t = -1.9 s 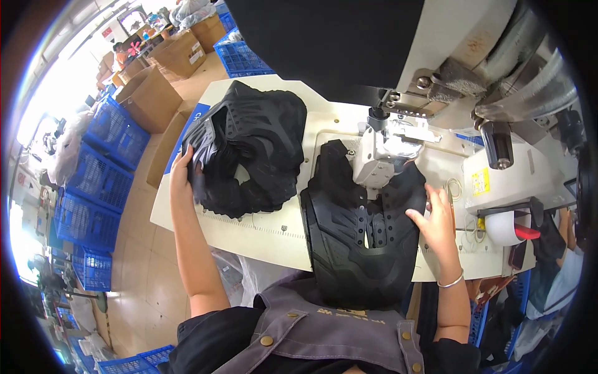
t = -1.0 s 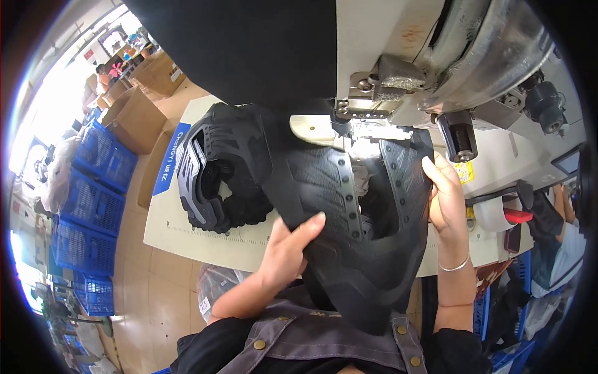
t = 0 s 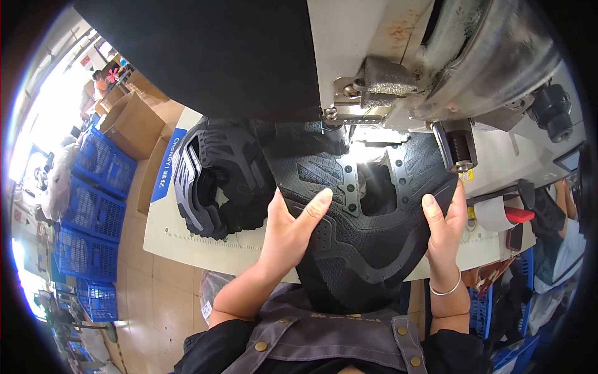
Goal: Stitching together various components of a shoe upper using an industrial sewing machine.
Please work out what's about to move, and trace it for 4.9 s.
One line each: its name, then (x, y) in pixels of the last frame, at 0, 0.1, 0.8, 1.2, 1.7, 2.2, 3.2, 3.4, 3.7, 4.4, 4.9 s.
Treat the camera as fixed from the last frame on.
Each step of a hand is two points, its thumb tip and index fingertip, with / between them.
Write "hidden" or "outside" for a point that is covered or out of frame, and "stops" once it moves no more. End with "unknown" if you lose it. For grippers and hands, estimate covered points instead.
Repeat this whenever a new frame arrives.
black shoe upper: (364, 210) (363, 209) (363, 190) (365, 169) (361, 161) (365, 170) (360, 177) (357, 176) (357, 173) (355, 170) (355, 179)
left hand: (322, 192)/(320, 176) (323, 196)/(318, 177) (322, 172)/(315, 148) (322, 142)/(318, 123) (308, 138)/(315, 126) (314, 222)/(331, 225) (348, 192)/(347, 181) (345, 190)/(343, 180) (343, 185)/(342, 173) (335, 169)/(328, 149) (323, 167)/(331, 162)
right hand: (426, 196)/(434, 167) (427, 196)/(435, 167) (423, 175)/(427, 155) (422, 147)/(421, 129) (419, 157)/(421, 139) (415, 180)/(413, 170) (423, 161)/(417, 154) (426, 154)/(422, 147) (427, 151)/(422, 144) (422, 157)/(418, 150) (421, 178)/(415, 166)

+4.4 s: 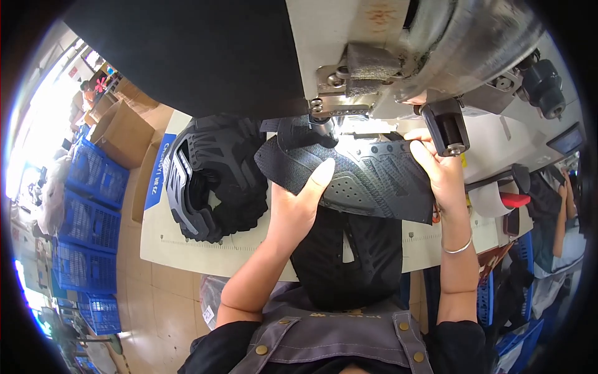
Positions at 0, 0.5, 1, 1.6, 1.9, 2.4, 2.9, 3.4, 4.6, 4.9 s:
black shoe upper: (348, 164) (346, 174) (339, 182) (355, 182) (355, 186) (351, 171) (345, 151) (342, 145) (213, 160) (210, 166)
left hand: (327, 163)/(319, 143) (315, 162)/(322, 157) (329, 215)/(338, 210) (314, 213)/(322, 208) (302, 202)/(307, 201) (298, 177)/(301, 167) (294, 134)/(296, 130) (295, 131)/(296, 125) (171, 179)/(159, 183) (216, 203)/(209, 198)
right hand: (415, 147)/(410, 140) (414, 168)/(408, 156) (408, 173)/(415, 146) (434, 184)/(427, 171) (432, 198)/(427, 178) (428, 176)/(422, 162) (421, 137)/(416, 130) (420, 134)/(415, 126) (405, 194)/(410, 180) (389, 213)/(399, 192)

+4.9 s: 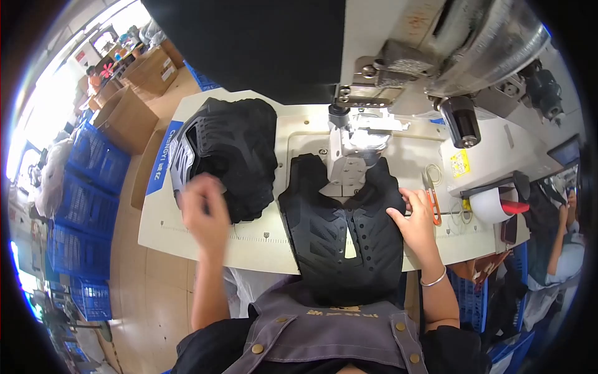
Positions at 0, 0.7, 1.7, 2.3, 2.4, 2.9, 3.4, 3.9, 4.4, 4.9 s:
black shoe upper: (348, 238) (349, 241) (359, 225) (367, 201) (368, 200) (371, 196) (368, 187) (366, 173) (369, 155) (365, 154)
left hand: (220, 192)/(214, 187) (323, 248)/(310, 238) (313, 216)/(325, 206) (318, 171)/(331, 160) (320, 173)/(333, 162) (320, 191)/(320, 167) (321, 180)/(318, 158) (321, 160)/(319, 138) (321, 123)/(322, 110) (310, 159)/(319, 150)
right hand: (391, 213)/(403, 193) (412, 210)/(412, 201) (432, 185)/(423, 163) (423, 182)/(412, 158) (423, 185)/(415, 159) (426, 194)/(433, 166) (422, 176)/(422, 154) (421, 158)/(419, 141) (419, 137)/(415, 122) (418, 162)/(415, 149)

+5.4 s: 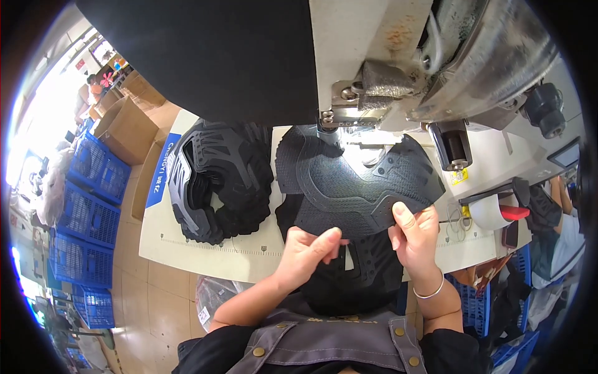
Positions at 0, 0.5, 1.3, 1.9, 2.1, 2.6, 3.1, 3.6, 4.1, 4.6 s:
black shoe upper: (355, 178) (346, 181) (355, 174) (353, 185) (355, 190) (353, 187) (352, 188) (358, 190) (352, 171) (352, 158)
left hand: (335, 228)/(343, 238) (346, 198)/(358, 207) (333, 178)/(334, 167) (314, 175)/(321, 178) (336, 185)/(347, 193) (343, 211)/(348, 226) (311, 209)/(316, 208) (301, 196)/(304, 194) (300, 156)/(302, 156) (302, 135)/(302, 135)
right hand: (400, 205)/(394, 194) (441, 186)/(437, 168) (420, 161)/(416, 145) (417, 188)/(415, 171) (408, 205)/(410, 184) (410, 152)/(412, 131) (432, 198)/(426, 183) (430, 205)/(426, 193) (426, 170)/(421, 161) (420, 154)/(417, 144)

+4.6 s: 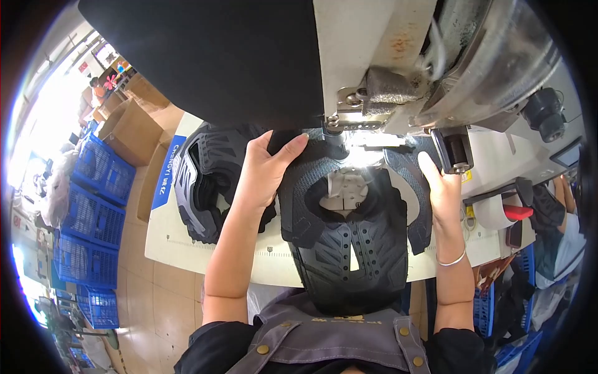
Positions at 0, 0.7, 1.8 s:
black shoe upper: (355, 159) (213, 158) (226, 169)
black shoe upper: (353, 252) (353, 252) (361, 236)
left hand: (305, 137)/(306, 137) (175, 171)/(178, 169) (317, 227)/(339, 219)
right hand: (423, 154)/(419, 144) (397, 136)/(390, 134) (414, 157)/(406, 155)

